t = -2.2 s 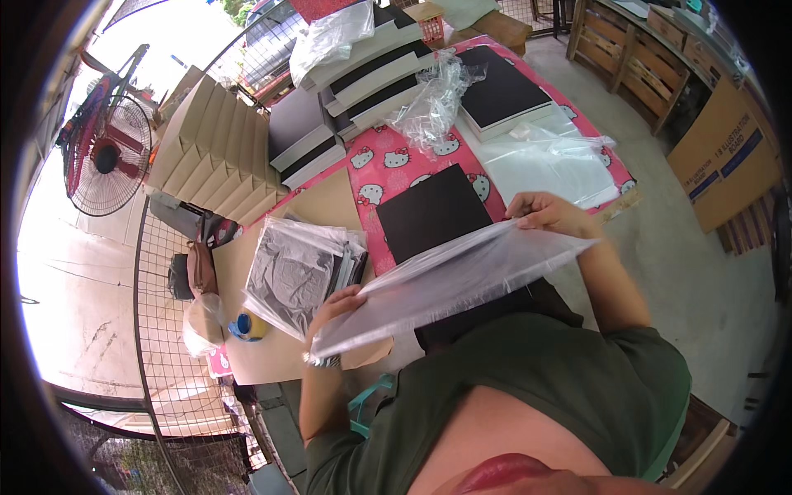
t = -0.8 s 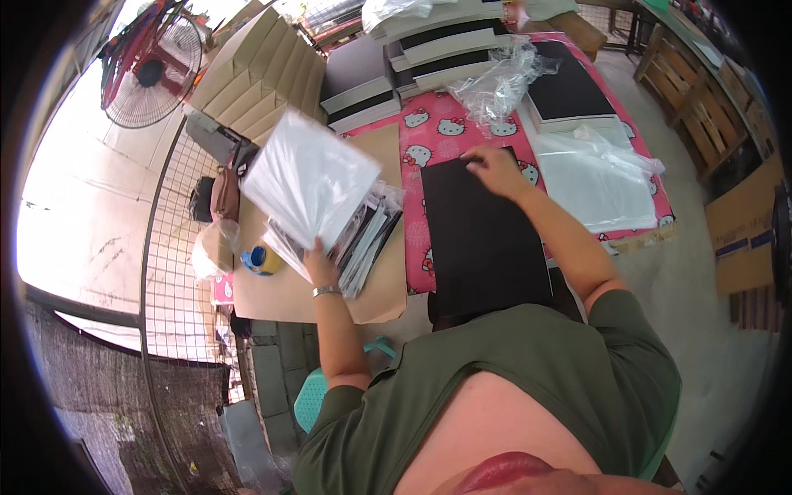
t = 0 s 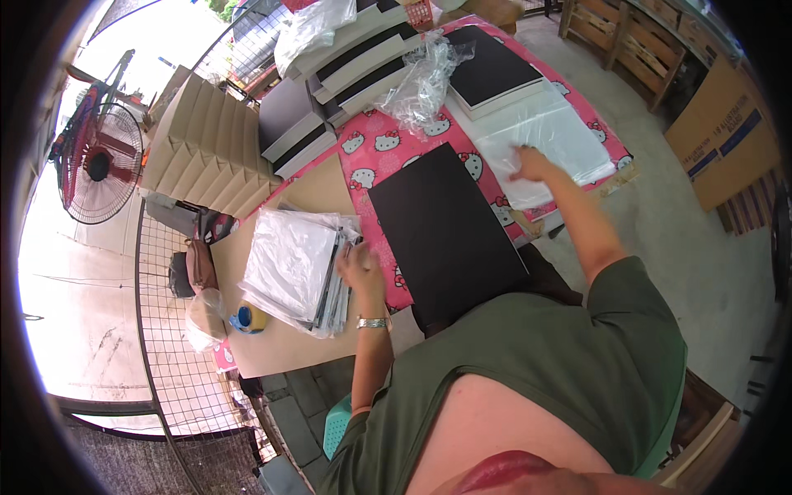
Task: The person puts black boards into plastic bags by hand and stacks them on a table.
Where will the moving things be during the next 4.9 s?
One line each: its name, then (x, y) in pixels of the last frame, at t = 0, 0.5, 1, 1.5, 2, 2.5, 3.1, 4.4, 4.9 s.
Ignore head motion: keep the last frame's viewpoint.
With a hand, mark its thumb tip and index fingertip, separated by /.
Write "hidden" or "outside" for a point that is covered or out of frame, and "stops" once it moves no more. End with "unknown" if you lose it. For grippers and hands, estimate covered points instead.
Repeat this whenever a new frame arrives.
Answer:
black and white board: (445, 231) (445, 231) (445, 231) (445, 231) (445, 231) (445, 231) (445, 231) (445, 231) (411, 229)
clear plastic bag: (542, 146) (499, 225) (470, 255) (441, 237) (442, 232) (435, 257) (410, 241) (406, 177) (364, 153)
clear plastic bag: hidden hidden hidden hidden hidden hidden hidden (424, 247) (381, 253)
left hand: (372, 254)/(363, 245) (470, 256)/(462, 229) (428, 242)/(427, 228) (402, 227)/(391, 216) (409, 222)/(399, 229) (377, 289)/(388, 273) (335, 260)/(344, 247) (371, 195)/(373, 200) (300, 187)/(306, 186)
right hand: (515, 168)/(516, 149) (467, 267)/(451, 260) (421, 230)/(431, 225) (441, 194)/(442, 196) (437, 179)/(445, 182) (453, 198)/(447, 201) (458, 218)/(458, 224) (448, 147)/(450, 146) (431, 100)/(432, 107)

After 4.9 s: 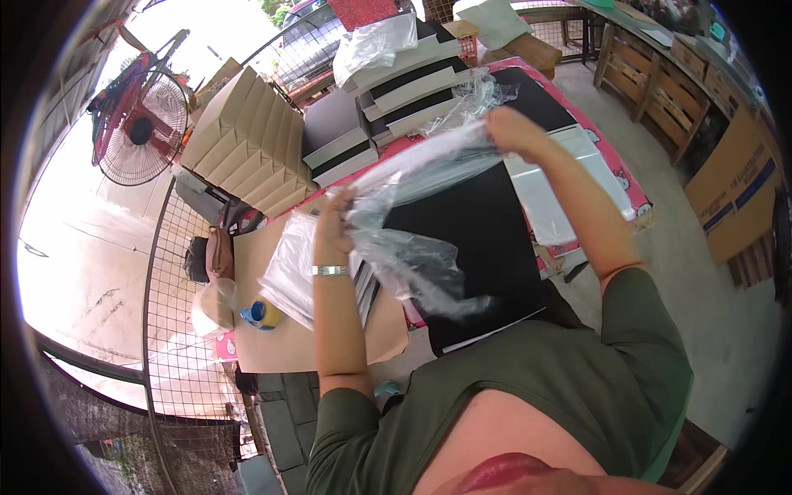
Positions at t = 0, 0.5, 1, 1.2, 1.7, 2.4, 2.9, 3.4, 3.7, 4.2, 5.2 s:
black and white board: (464, 235) (447, 204) (467, 255) (472, 266) (376, 235) (324, 266) stops
clear plastic bag: (421, 167) (444, 213) (465, 251) (469, 264) (373, 233) (324, 266) stops
clear plastic bag: (415, 266) (442, 283) (447, 284) (446, 307) (369, 294) (346, 294) (435, 287) (464, 272) (455, 287) (459, 286) (475, 259)
left hand: (349, 190)/(355, 190) (362, 250)/(373, 245) (418, 309)/(433, 307) (432, 348)/(438, 345) (364, 330)/(360, 318) (322, 327)/(309, 328) (408, 289)/(393, 254) (410, 262)/(394, 238) (409, 269)/(392, 239) (419, 272)/(414, 261) (417, 296)/(421, 281)
right hand: (483, 131)/(482, 138) (542, 178)/(523, 168) (530, 269)/(529, 271) (535, 307)/(538, 309) (449, 268)/(450, 261) (435, 240)/(430, 230) (434, 257)/(415, 241) (433, 226)/(439, 227) (431, 241)/(434, 240) (432, 223)/(436, 229) (503, 208)/(495, 214)

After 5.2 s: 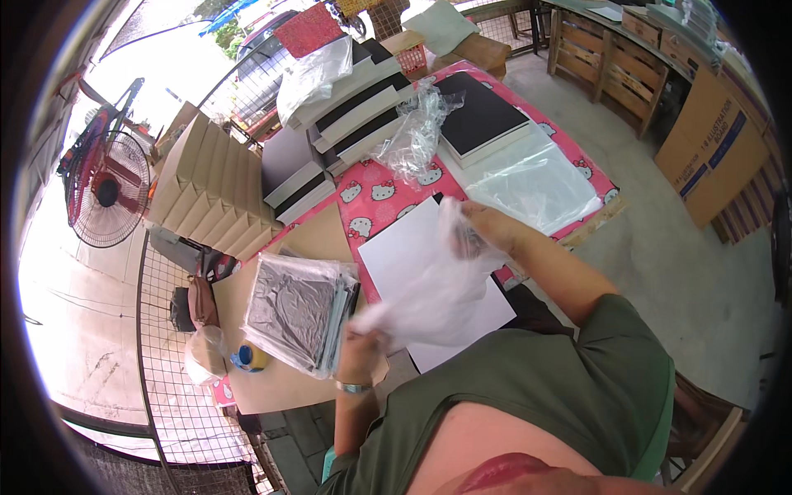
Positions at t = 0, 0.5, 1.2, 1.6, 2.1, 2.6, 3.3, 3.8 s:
clear plastic bag: (431, 285) (408, 253) (400, 231) (383, 216) (344, 206) (374, 214) (435, 282) (399, 284)
black and white board: (433, 285) (433, 285) (433, 285) (430, 276) (366, 243) (376, 213) (440, 278) (407, 279)
left hand: (380, 328)/(383, 312) (333, 290)/(352, 274) (362, 248)/(361, 250) (341, 237)/(348, 235) (277, 232)/(282, 230) (371, 289)/(375, 288) (418, 376)/(422, 375) (388, 341)/(390, 332)
right hand: (451, 230)/(443, 238) (457, 208)/(446, 205) (436, 203)/(436, 197) (426, 186)/(430, 178) (429, 134)/(416, 129) (475, 234)/(468, 231) (506, 335)/(517, 331) (496, 320)/(495, 318)

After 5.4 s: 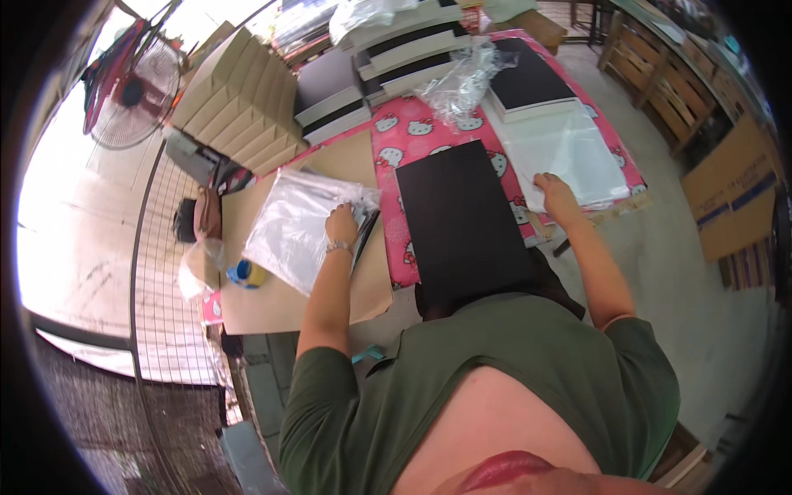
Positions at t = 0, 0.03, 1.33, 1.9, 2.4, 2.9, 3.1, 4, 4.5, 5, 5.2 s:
black and white board: (463, 223) (463, 223) (463, 223) (463, 223) (463, 223) (463, 223) (463, 223) (448, 213) (485, 296) (421, 152) (353, 161)
clear plastic bag: (563, 155) (565, 158) (476, 224) (455, 239) (473, 199) (446, 158) (440, 164) (449, 206) (486, 292) (419, 150) (352, 160)
clear plastic bag: hidden hidden hidden hidden (480, 269) (457, 217) (453, 210) (442, 271) (455, 255) (465, 243) (423, 238)
left hand: (363, 216)/(356, 202) (367, 214)/(361, 202) (435, 191)/(442, 193) (396, 249)/(412, 242) (416, 243)/(425, 237) (397, 167)/(400, 167) (398, 176)/(396, 178) (360, 239)/(367, 223) (413, 270)/(418, 255) (411, 244)/(411, 255) (362, 246)/(371, 258)
right hand: (548, 194)/(538, 184) (545, 196)/(535, 186) (452, 157)/(451, 163) (511, 189)/(506, 193) (517, 147)/(508, 136) (492, 140)/(491, 134) (485, 144)/(488, 144) (529, 169)/(520, 164) (518, 235)/(506, 226) (497, 203)/(495, 194) (438, 183)/(434, 168)

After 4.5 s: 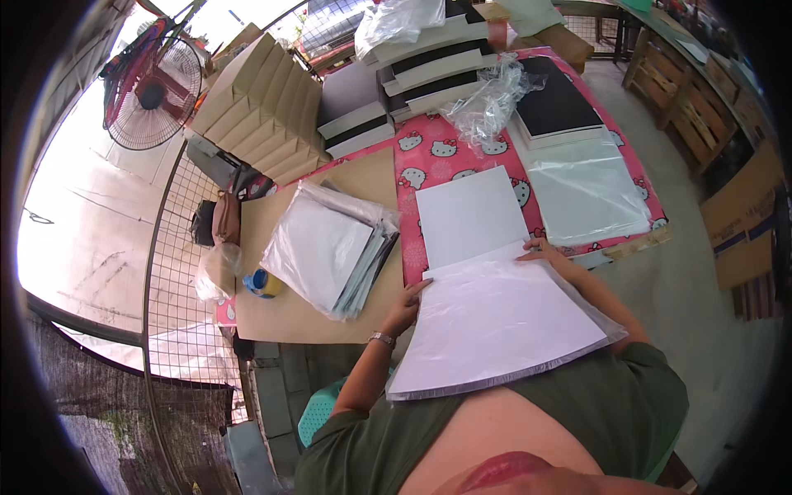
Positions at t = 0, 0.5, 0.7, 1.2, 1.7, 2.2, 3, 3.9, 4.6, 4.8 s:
black and white board: (495, 324) (433, 178) (364, 188) (321, 229) (320, 243) stops
clear plastic bag: (495, 324) (433, 178) (364, 188) (321, 229) (320, 243) stops
clear plastic bag: (465, 287) (474, 273) (433, 267) (395, 325) (398, 300) (449, 269) (470, 274) (490, 259) (461, 195) (454, 191)
black and white board: (473, 218) (473, 218) (473, 218) (473, 218) (473, 218) (473, 218) (473, 218) (473, 218) (473, 218) (476, 242)
left hand: (424, 297)/(429, 282) (422, 272)/(422, 282) (374, 273)/(382, 284) (325, 288)/(332, 295) (390, 266)/(384, 238) (420, 219)/(418, 213) (414, 283)/(423, 280) (434, 278)/(439, 278) (399, 204)/(403, 202) (406, 198)/(405, 201)
right hand: (530, 265)/(518, 255) (510, 232)/(508, 222) (451, 212)/(447, 196) (370, 219)/(371, 213) (404, 258)/(386, 233) (447, 204)/(448, 204) (510, 201)/(497, 205) (517, 177)/(508, 178) (499, 175)/(495, 165) (495, 173)/(492, 161)

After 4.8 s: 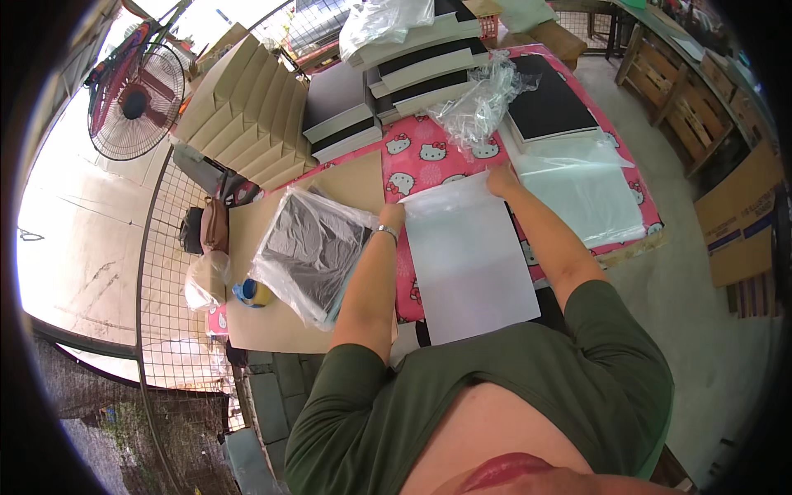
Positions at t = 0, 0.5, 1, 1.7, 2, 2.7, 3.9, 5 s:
clear plastic bag: (448, 198) (425, 140) (468, 236) (457, 244) (431, 178) (306, 251) (312, 255) (312, 255)
black and white board: (470, 260) (356, 301) (459, 254) (447, 253) (421, 185) (303, 253) (312, 255) (312, 255)
clear plastic bag: hidden hidden (573, 191) (573, 191) (573, 191) (573, 191) (581, 194) (458, 329)
left hand: (399, 203)/(399, 206) (332, 167)/(337, 183) (387, 250)/(391, 252) (420, 263)/(414, 251) (421, 266)/(419, 272) (320, 296)/(319, 308) (375, 292)/(368, 301) (465, 275)/(463, 267)
right hand: (490, 179)/(488, 167) (511, 99)/(500, 98) (536, 205)/(528, 199) (511, 231)/(505, 227) (503, 233)/(502, 225) (371, 228)/(371, 225) (551, 170)/(550, 161) (477, 256)/(474, 249)

